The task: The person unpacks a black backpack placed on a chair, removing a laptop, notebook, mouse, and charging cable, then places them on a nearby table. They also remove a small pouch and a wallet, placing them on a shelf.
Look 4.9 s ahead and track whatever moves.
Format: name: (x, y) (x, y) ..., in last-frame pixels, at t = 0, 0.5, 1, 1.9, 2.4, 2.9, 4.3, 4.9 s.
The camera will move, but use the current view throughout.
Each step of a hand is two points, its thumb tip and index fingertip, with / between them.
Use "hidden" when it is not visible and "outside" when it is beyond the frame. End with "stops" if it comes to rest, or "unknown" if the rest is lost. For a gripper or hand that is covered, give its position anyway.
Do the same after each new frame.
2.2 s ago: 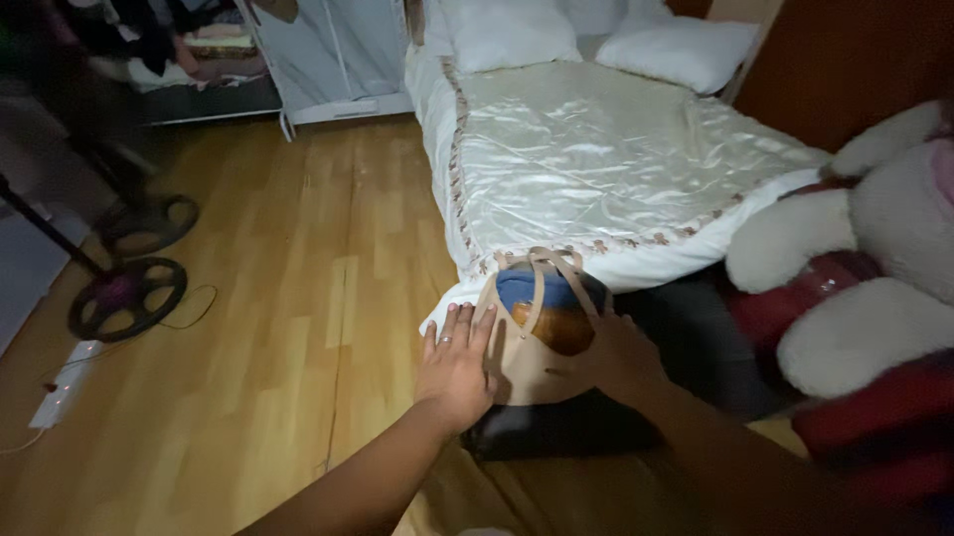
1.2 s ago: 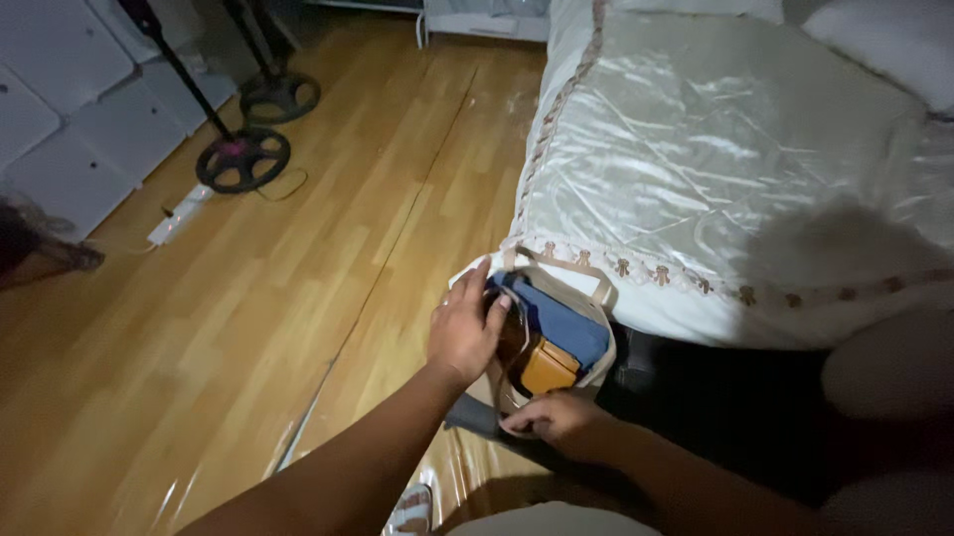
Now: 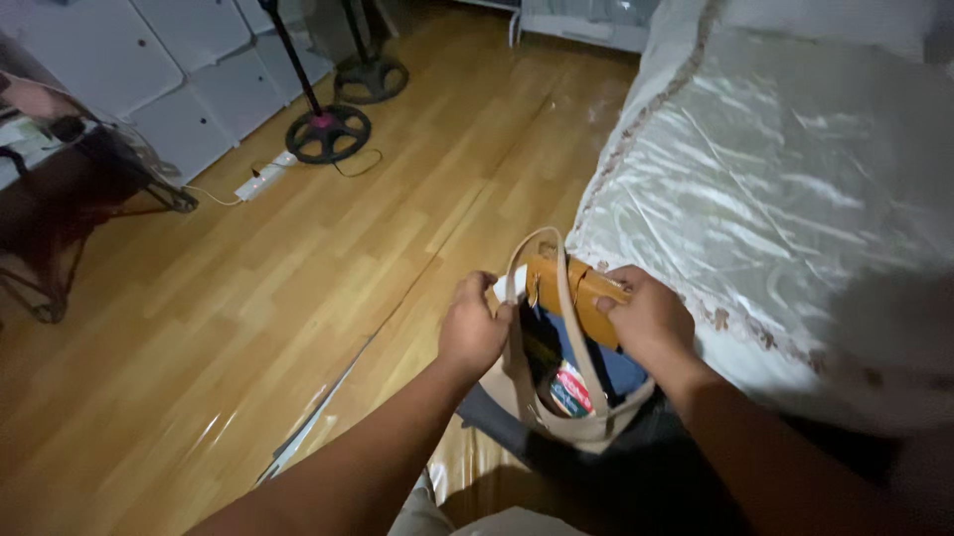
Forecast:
tan leather wallet: (575, 298) (456, 189) (306, 136) (196, 17) (168, 5) outside (19, 8) (20, 26)
left hand: (507, 303)/(489, 280) (401, 184)/(372, 151) (231, 109)/(219, 93) outside outside outside outside outside
right hand: (596, 302)/(611, 283) (461, 182)/(481, 164) (301, 111)/(307, 102) outside outside outside outside (39, 17)/(38, 17)

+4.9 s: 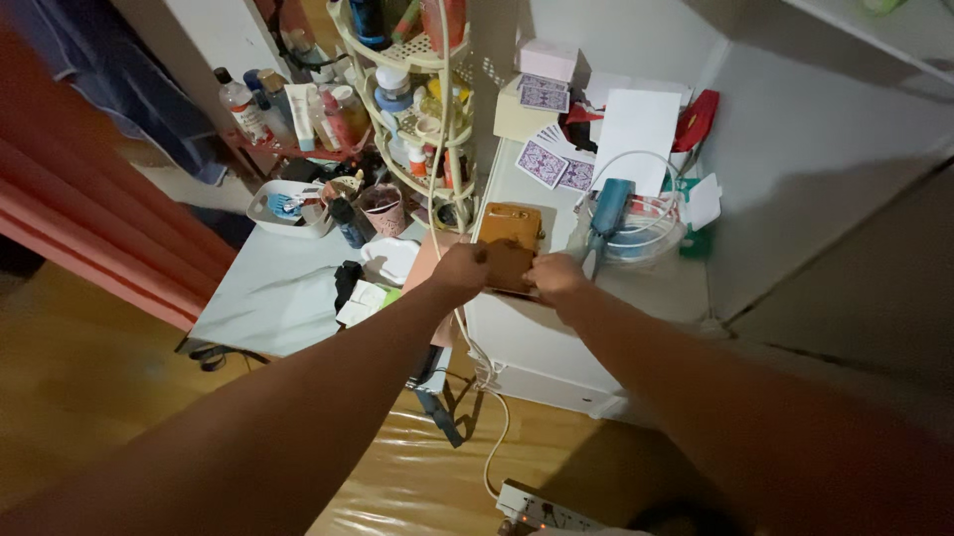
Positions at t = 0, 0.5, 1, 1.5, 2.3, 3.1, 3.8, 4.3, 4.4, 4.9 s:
bunch of purple-backed playing cards: (553, 162) (553, 162) (548, 156) (545, 157) (538, 121) (529, 174) (544, 100) (536, 84) stops
left hand: (485, 264)/(487, 262) (511, 237)/(513, 215) (509, 202)/(502, 164) (484, 201)/(485, 170) (504, 167)/(492, 136) (511, 164)/(506, 147) (513, 103)/(520, 122) (492, 137)/(498, 146) (490, 138)/(499, 150) (507, 159)/(491, 130)
right hand: (527, 288)/(530, 278) (529, 225)/(535, 203) (560, 166)/(576, 147) (552, 153)/(555, 130) (534, 126)/(541, 118) (528, 168)/(531, 153) (556, 103)/(558, 109) (551, 73)/(551, 83) (549, 73)/(548, 85) (547, 118)/(559, 124)

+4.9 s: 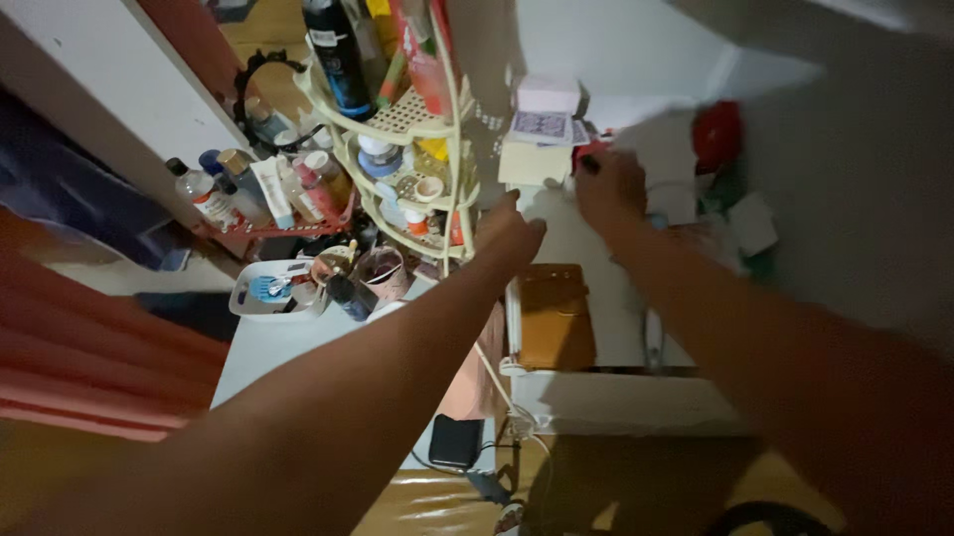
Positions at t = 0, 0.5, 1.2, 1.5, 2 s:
left hand: (543, 225)/(515, 193) (582, 321)/(556, 238) outside/(700, 490) outside outside
right hand: (581, 173)/(593, 175) (639, 301)/(674, 235) outside/(872, 514) outside unknown

